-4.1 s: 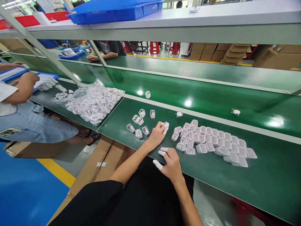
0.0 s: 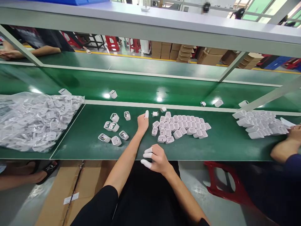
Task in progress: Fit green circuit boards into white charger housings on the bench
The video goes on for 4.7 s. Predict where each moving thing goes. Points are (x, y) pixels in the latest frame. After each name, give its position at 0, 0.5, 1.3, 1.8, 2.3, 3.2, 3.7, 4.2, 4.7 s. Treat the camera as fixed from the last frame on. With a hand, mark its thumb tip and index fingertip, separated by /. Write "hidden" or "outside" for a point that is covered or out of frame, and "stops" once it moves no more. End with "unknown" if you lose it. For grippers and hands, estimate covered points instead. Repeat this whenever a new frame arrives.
green circuit board: (203, 104) (203, 104) (188, 96) (208, 98) (199, 100) (154, 140) (151, 153) (151, 156) (150, 156)
white charger housing: (219, 103) (219, 103) (219, 103) (219, 103) (196, 95) (132, 142) (138, 146) stops
left hand: (148, 111)/(143, 120) (149, 113)/(147, 120) (151, 114)/(147, 121) (152, 114)/(148, 121) (151, 114)/(148, 115) (134, 150)/(139, 139) (135, 148)/(145, 145) (138, 149)/(146, 146) (138, 149)/(145, 147)

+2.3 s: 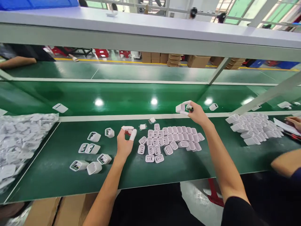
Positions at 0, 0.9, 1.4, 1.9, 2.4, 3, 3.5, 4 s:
green circuit board: (189, 108) (117, 169) (130, 187) (130, 190) (129, 190) (129, 188) (124, 181) hidden
white charger housing: (181, 109) (107, 180) (114, 183) (114, 184) (111, 185) (111, 184) (113, 183) (107, 178)
left hand: (135, 130)/(133, 130) (109, 186)/(120, 166) (112, 183)/(128, 171) (114, 186)/(128, 174) (114, 186)/(126, 176) (114, 185)/(128, 175) (116, 187)/(128, 174) (119, 178)/(121, 165)
right hand: (180, 111)/(182, 106) (130, 172)/(129, 154) (121, 205)/(123, 178) (123, 207)/(124, 181) (121, 208)/(121, 180) (122, 204)/(122, 179) (123, 202)/(126, 172) (124, 185)/(122, 175)

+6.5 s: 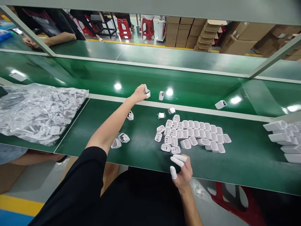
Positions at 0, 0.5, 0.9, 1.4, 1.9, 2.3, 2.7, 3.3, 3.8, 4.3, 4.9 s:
green circuit board: (161, 116) (161, 116) (168, 118) (169, 128) (197, 118) (202, 118) (198, 119) (199, 120) (198, 120) (198, 120) (185, 131)
white charger housing: (147, 93) (112, 91) stops
white charger housing: (176, 118) (176, 118) (176, 118) (176, 118) (176, 118) (176, 118) (176, 118) (175, 115) (175, 114) (175, 113) (172, 128)
left hand: (147, 96)/(146, 92) (160, 120)/(159, 116) (161, 123)/(166, 118) (170, 138)/(166, 123) (170, 115)/(168, 110) (168, 115)/(168, 110) (173, 118)/(174, 118) (176, 114)/(173, 110) (167, 116)/(173, 117) (176, 116)/(175, 113) (171, 135)/(174, 122)
right hand: (173, 164)/(172, 159) (172, 164)/(170, 159) (178, 155)/(178, 152) (167, 136)/(167, 126) (196, 122)/(194, 116) (201, 120)/(200, 112) (195, 122)/(196, 113) (194, 122)/(198, 114) (195, 123)/(197, 114) (196, 123)/(197, 114) (180, 141)/(188, 125)

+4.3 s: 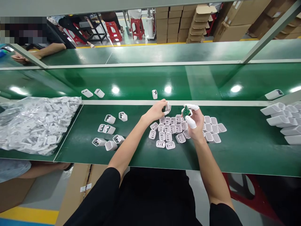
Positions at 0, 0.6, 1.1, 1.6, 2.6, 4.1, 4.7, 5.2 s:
green circuit board: (187, 112) (173, 126) (168, 129) (168, 129) (166, 129) hidden hidden hidden
white charger housing: (167, 109) (161, 123) (158, 127) (157, 126) (158, 126) (165, 127) (167, 127) (169, 128)
left hand: (168, 111)/(167, 109) (162, 131)/(163, 117) (164, 135)/(164, 117) (164, 134)/(164, 118) (164, 135)/(164, 119) (167, 142)/(166, 126) (170, 139)/(164, 129) (172, 136)/(167, 127)
right hand: (184, 116)/(186, 106) (169, 136)/(175, 119) (165, 139)/(170, 121) (165, 140)/(169, 121) (164, 138)/(167, 123) (167, 137)/(168, 123) (174, 124)/(167, 127) (168, 123)/(169, 126)

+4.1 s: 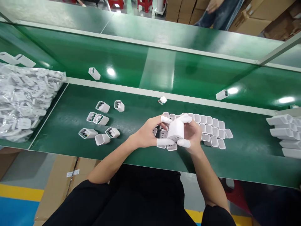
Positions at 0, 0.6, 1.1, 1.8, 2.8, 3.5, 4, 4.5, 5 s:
white charger housing: (175, 130) (179, 132) (180, 133) (178, 132) (186, 133) (136, 73) (103, 78) (36, 87) (36, 87)
left hand: (173, 146)/(173, 127) (178, 145)/(170, 129) (180, 140)/(173, 127) (178, 136)/(169, 130) (184, 138)/(178, 125) (143, 82)/(134, 72) (123, 72)/(119, 69) (85, 149)/(81, 146) (111, 145)/(110, 145)
right hand: (176, 142)/(177, 124) (188, 129)/(175, 128) (179, 125)/(176, 127) (182, 126)/(173, 128) (190, 126)/(180, 127) (197, 130)/(180, 123) (192, 127)/(180, 122) (180, 122)/(175, 121) (165, 107)/(162, 100)

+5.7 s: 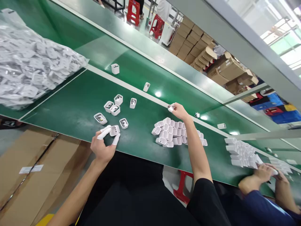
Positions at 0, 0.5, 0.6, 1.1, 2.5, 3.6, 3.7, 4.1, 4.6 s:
green circuit board: (171, 109) (206, 108) hidden hidden (155, 141) (157, 155) stops
white charger housing: (114, 131) (114, 131) (114, 131) (114, 131) (142, 144) (152, 150) stops
green circuit board: (198, 115) (198, 115) (198, 115) (192, 114) (185, 119) stops
left hand: (118, 134)/(110, 129) (120, 133)/(109, 127) (120, 133)/(109, 127) (119, 132)/(108, 127) (155, 148)/(149, 143) (156, 162)/(157, 145) (155, 161)/(157, 145) (154, 157)/(158, 145) (155, 157)/(158, 144)
right hand: (170, 110)/(170, 109) (202, 101)/(199, 105) (195, 108)/(197, 109) (184, 114)/(186, 113) (153, 149)/(159, 135) (150, 163)/(164, 150) stops

